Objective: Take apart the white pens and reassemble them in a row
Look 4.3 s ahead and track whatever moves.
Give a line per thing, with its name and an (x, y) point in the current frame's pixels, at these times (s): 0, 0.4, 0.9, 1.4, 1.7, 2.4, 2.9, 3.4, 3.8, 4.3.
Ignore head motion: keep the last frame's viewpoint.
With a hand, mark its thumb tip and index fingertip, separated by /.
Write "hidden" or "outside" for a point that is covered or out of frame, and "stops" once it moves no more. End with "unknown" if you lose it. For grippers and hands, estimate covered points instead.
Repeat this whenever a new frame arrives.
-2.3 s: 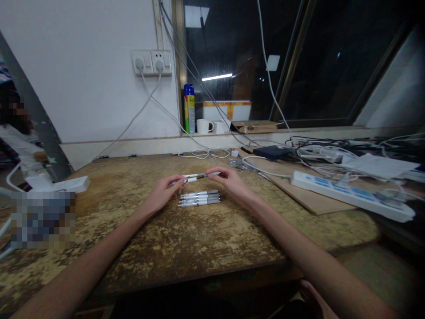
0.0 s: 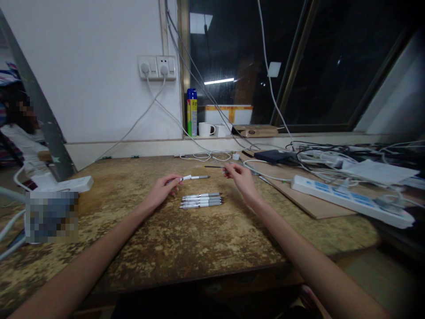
thin dark ink refill: (213, 167) (212, 167) (206, 172) (203, 176) (201, 176) (198, 173) (199, 175) (201, 176) (205, 172) (208, 172)
left hand: (183, 179)/(184, 180) (184, 180)/(185, 180) (189, 184)/(194, 179) (188, 181)/(192, 180) (187, 179)/(191, 180) (185, 177)/(188, 177) (185, 178)/(189, 178) (187, 179)/(191, 179) (183, 176)/(185, 174) (181, 176)/(182, 176)
right hand: (225, 164)/(223, 172) (225, 164)/(223, 172) (219, 168)/(217, 176) (215, 170)/(214, 178) (214, 171)/(212, 180) (210, 179)/(209, 184) (211, 175)/(210, 179) (211, 175)/(211, 180) (216, 172)/(215, 176) (218, 173)/(217, 174)

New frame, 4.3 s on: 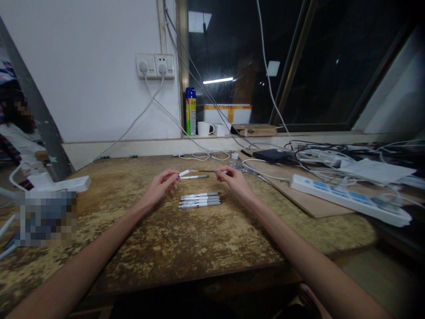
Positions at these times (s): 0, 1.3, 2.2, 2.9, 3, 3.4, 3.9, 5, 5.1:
white pen with grey grip: (181, 175) (185, 179) (192, 182) (191, 182) (191, 181) (191, 182) stops
thin dark ink refill: (207, 171) (199, 176) hidden hidden hidden hidden hidden hidden hidden
left hand: (180, 176)/(181, 176) (185, 180)/(186, 179) (190, 184)/(191, 183) (188, 183)/(190, 181) (188, 183)/(190, 181) (189, 183)/(190, 182) stops
right hand: (216, 172)/(216, 174) (217, 172)/(214, 171) (206, 181)/(204, 180) (210, 179)/(207, 176) (210, 179)/(207, 176) (210, 179)/(207, 177) (209, 181)/(206, 178) stops

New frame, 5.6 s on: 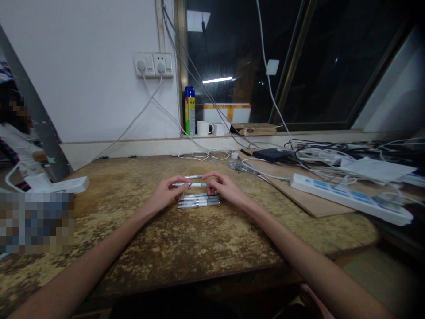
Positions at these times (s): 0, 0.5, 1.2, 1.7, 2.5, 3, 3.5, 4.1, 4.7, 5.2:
white pen with grey grip: (193, 184) (193, 184) (177, 186) (203, 171) (214, 170) (213, 170) (214, 169) (215, 169) (216, 170) (191, 186)
left hand: (189, 185)/(191, 184) (191, 186)/(192, 185) (181, 172)/(182, 186) (180, 171)/(188, 177) (180, 174)/(187, 178) (179, 174)/(186, 180) (182, 176)/(187, 181) (182, 176)/(187, 182) (184, 178)/(187, 179) (188, 185)/(186, 185)
right hand: (207, 183)/(203, 180) (207, 182)/(204, 180) (177, 170)/(177, 168) (206, 151)/(208, 147) (222, 153)/(226, 152) (223, 152)/(227, 153) (224, 152)/(227, 152) (224, 152)/(228, 152) (215, 156)/(215, 152) (194, 186)/(191, 182)

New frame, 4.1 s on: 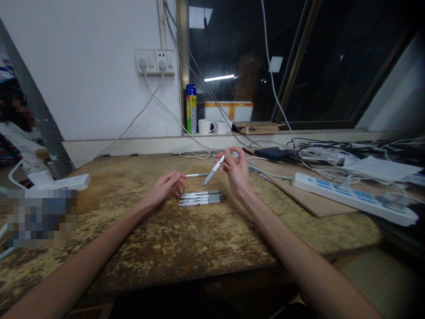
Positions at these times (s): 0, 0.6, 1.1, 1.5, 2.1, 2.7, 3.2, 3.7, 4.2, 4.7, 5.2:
white pen with grey grip: (216, 167) (217, 168) (192, 184) (194, 188) (196, 191) stops
left hand: (183, 174)/(188, 180) (185, 176)/(188, 177) (189, 183)/(188, 183) (189, 189)/(189, 189) (188, 181)/(190, 183) (195, 176)/(194, 176) (198, 182)/(199, 182) (194, 180)/(193, 185) (192, 177)/(192, 181) (193, 179)/(193, 184) (194, 180)/(194, 184)
right hand: (226, 150)/(230, 150) (216, 154)/(217, 150) (195, 184)/(192, 180) (202, 187)/(202, 189) (203, 186)/(202, 190) (213, 178)/(209, 172) (213, 182)/(207, 183) (211, 181)/(205, 183) (202, 180)/(201, 179) stops

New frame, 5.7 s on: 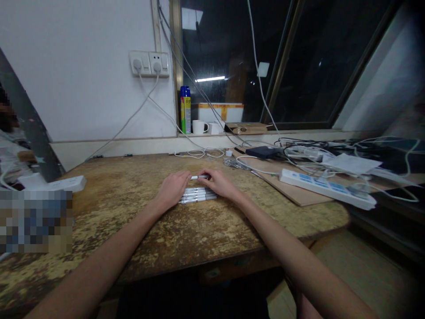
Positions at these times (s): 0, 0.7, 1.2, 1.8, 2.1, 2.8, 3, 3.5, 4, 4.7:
white pen with grey grip: (194, 177) (192, 177) (191, 176) (188, 174) (185, 173) (185, 172) (181, 171) (181, 175) (182, 174) (184, 175)
thin dark ink refill: hidden hidden hidden (196, 172) (194, 172) (196, 171) (199, 167) (200, 165) stops
left hand: (191, 177)/(190, 182) (189, 176)/(189, 183) (189, 174)/(190, 184) (189, 176)/(196, 174) (186, 175)/(193, 173) (185, 174)/(192, 170) (181, 172)/(185, 169) (181, 176)/(185, 174) (182, 177)/(187, 174) (184, 178)/(189, 175)
right hand: (198, 179)/(197, 179) (198, 175)/(197, 178) (200, 176)/(198, 173) (205, 169)/(202, 168) (210, 168)/(207, 167) (205, 168)/(204, 173) (209, 165)/(208, 170) (210, 164)/(209, 169) stops

